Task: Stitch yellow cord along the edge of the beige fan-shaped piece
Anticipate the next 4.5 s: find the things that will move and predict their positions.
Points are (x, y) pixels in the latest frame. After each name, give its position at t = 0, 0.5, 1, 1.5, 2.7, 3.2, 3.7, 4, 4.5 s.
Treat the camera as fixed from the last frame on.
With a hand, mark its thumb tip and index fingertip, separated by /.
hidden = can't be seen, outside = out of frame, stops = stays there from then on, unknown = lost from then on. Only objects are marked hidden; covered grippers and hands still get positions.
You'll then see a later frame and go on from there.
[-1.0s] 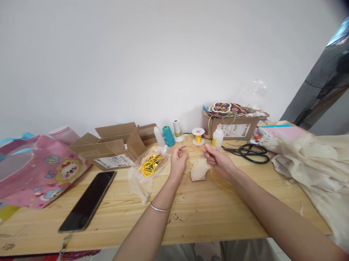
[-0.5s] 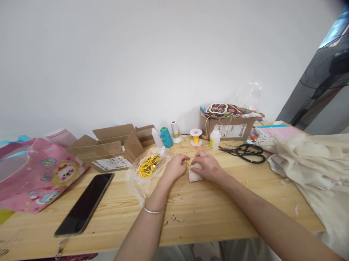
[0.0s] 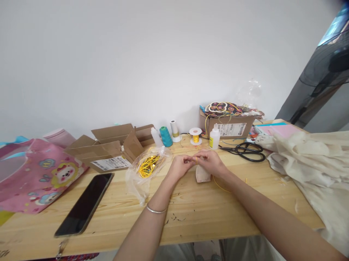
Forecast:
yellow cord: (194, 159) (208, 150) (196, 156) (196, 155) (198, 154) (195, 156) stops
right hand: (195, 158)/(192, 159) (208, 148)/(202, 145) (197, 154)/(195, 157) (198, 153)/(196, 156) (202, 153)/(195, 153) (197, 158)/(193, 155) (195, 157)/(195, 158) stops

